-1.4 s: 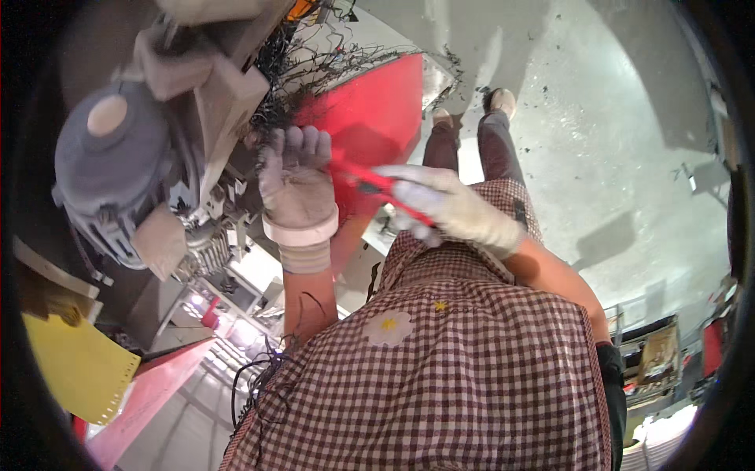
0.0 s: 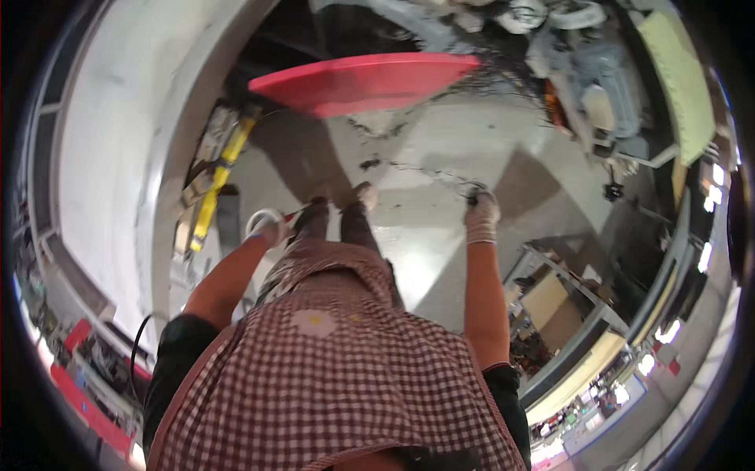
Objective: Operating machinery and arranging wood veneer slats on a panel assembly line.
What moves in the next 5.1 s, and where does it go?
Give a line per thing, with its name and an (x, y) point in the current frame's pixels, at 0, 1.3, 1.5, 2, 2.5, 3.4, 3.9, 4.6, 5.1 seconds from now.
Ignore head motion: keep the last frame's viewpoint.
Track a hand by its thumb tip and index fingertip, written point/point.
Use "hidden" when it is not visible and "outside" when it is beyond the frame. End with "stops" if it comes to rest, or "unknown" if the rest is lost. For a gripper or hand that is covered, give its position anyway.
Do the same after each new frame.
red utility knife: (289, 217) (333, 201) (293, 223) (233, 299) (184, 318) (286, 407) (330, 432) (395, 456) (422, 461)
tangled bundle of black threads: (474, 195) (354, 181) (318, 195) (243, 272) (195, 293) (263, 444) (338, 419) (398, 450) (413, 465)
left hand: (290, 234)/(282, 228) (339, 189)/(346, 178) (294, 211)/(300, 203) (233, 286)/(235, 262) (184, 309)/(183, 297) (246, 443)/(250, 426) (338, 432)/(348, 427) (404, 457)/(405, 455) (426, 460)/(426, 459)
right hand: (478, 189)/(473, 188) (365, 210)/(368, 191) (481, 149)/(477, 147) (303, 58)/(300, 43) (327, 258)/(327, 249) (306, 357)/(303, 337) (382, 417)/(393, 405) (395, 457)/(402, 459) (411, 464)/(413, 464)

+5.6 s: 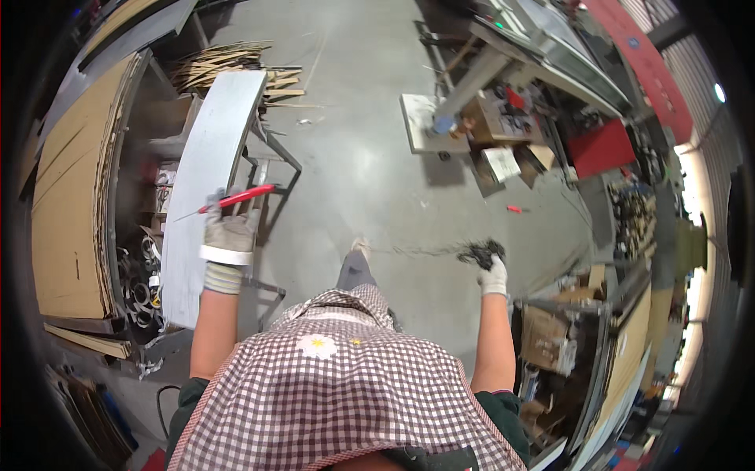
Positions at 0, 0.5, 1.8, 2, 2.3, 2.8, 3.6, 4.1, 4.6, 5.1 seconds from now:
red utility knife: (234, 199) (219, 71) outside outside outside outside outside outside outside outside
tangled bundle of black threads: (481, 253) (327, 36) hidden hidden hidden hidden hidden hidden hidden hidden
left hand: (205, 203)/(216, 196) (196, 70)/(205, 69) outside outside outside outside outside outside outside outside
right hand: (486, 248)/(482, 241) (335, 41)/(333, 38) outside outside outside outside outside outside outside outside

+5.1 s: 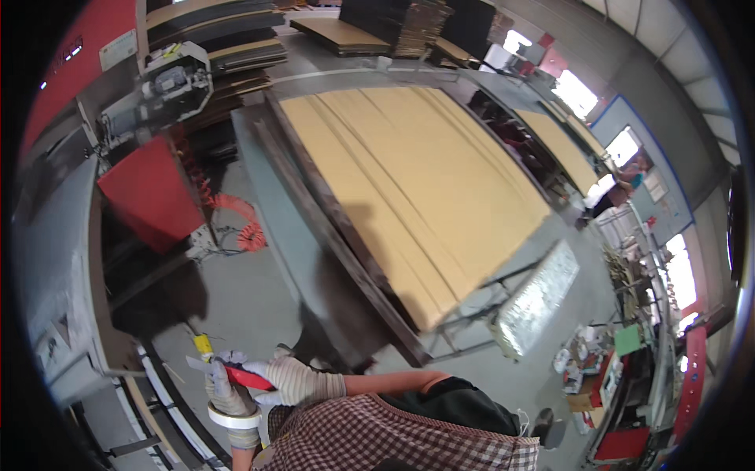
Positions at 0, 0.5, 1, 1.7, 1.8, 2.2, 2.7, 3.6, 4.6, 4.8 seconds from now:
red utility knife: (243, 376) (159, 238) (176, 138) (163, 110) (155, 110) (143, 97) (140, 85) (142, 92) stops
left hand: (215, 363)/(229, 356) (134, 227)/(146, 220) (165, 119)/(178, 118) (156, 100)/(163, 102) (149, 102)/(156, 104) (140, 93)/(148, 90) (138, 79)/(145, 79) (144, 85)/(152, 87) (148, 84)/(157, 87) (150, 89)/(156, 92)
right hand: (259, 394)/(241, 367) (165, 251)/(166, 249) (178, 156)/(180, 152) (162, 118)/(166, 115) (155, 115)/(159, 112) (143, 92)/(145, 94) (139, 87)/(140, 84) (137, 92)/(137, 88) stops

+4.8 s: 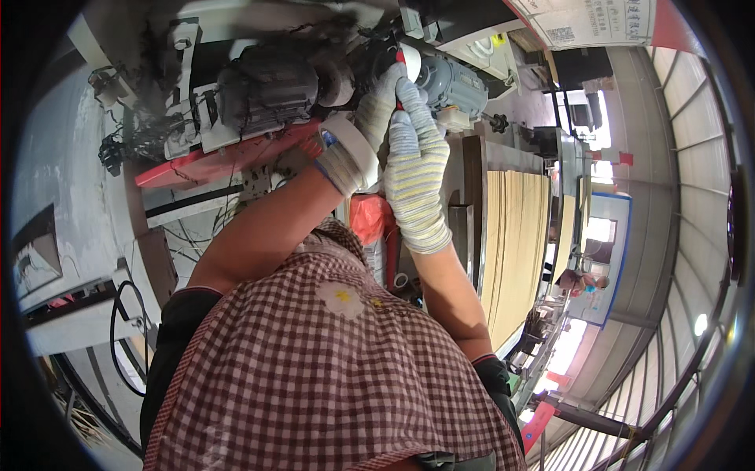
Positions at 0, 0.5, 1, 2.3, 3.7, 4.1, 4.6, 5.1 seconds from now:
red utility knife: (399, 93) (413, 84) (415, 85) (369, 91) (352, 198) (359, 159) (343, 142) (349, 136)
left hand: (398, 63)/(411, 94) (410, 58)/(415, 80) (415, 49)/(427, 81) (358, 88)/(390, 90) (339, 156)/(333, 166) (362, 130)/(361, 140) (360, 131)/(352, 146) (356, 125)/(350, 138)
right hand: (401, 116)/(399, 84) (413, 107)/(415, 73) (416, 109)/(420, 76) (370, 131)/(391, 101) (358, 202)/(343, 210) (363, 182)/(350, 164) (333, 160)/(327, 158) (345, 159)/(343, 145)

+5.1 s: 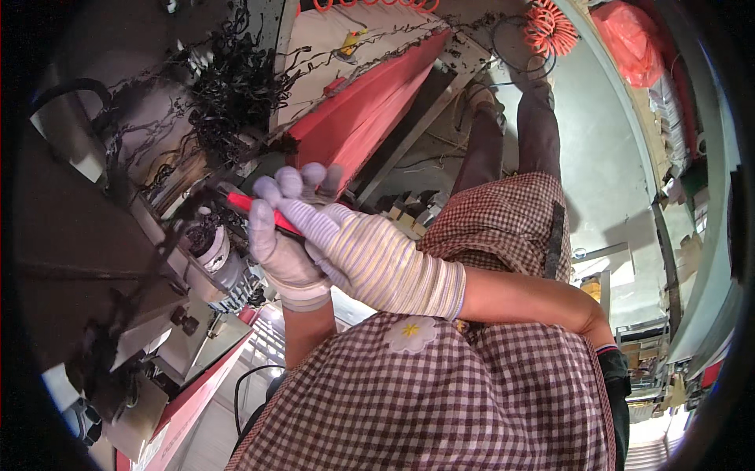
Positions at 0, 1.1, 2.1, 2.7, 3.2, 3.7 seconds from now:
red utility knife: (274, 217) (254, 237) (256, 242) (355, 220) (379, 307) (467, 322)
tangled bundle of black threads: (234, 88) (234, 88) (234, 88) hidden hidden (269, 161)
left hand: (255, 200)/(281, 213) (228, 196)/(243, 231) (233, 201)/(251, 234) (301, 202)/(323, 177) (346, 301)/(379, 289) (448, 317)/(456, 300)
right hand: (309, 249)/(299, 212) (261, 256)/(253, 212) (275, 271)/(261, 239) (382, 251)/(366, 212) (313, 236)/(261, 175) (311, 186)/(310, 181)

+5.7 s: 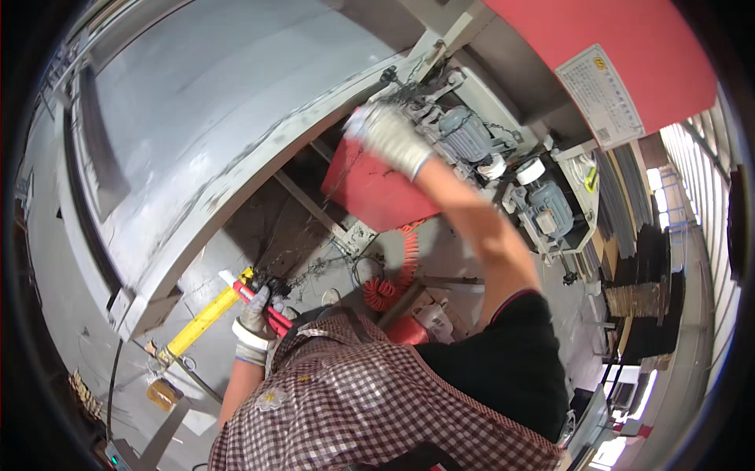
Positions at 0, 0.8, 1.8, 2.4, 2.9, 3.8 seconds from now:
red utility knife: (261, 305) (250, 296) (235, 313) (238, 311) (310, 306) (265, 357)
tangled bundle of black threads: (272, 288) (271, 248) (271, 273) (274, 291) (331, 293) (300, 332)
left hand: (263, 289)/(266, 287) (252, 284)/(247, 279) (237, 300)/(234, 302) (244, 300)/(243, 300) (312, 294)/(313, 275) (271, 348)/(264, 336)
right hand: (365, 133)/(358, 130) (400, 86)/(387, 89) (430, 155)/(420, 152) (481, 222)/(476, 222) (343, 272)/(343, 261) (470, 236)/(446, 230)

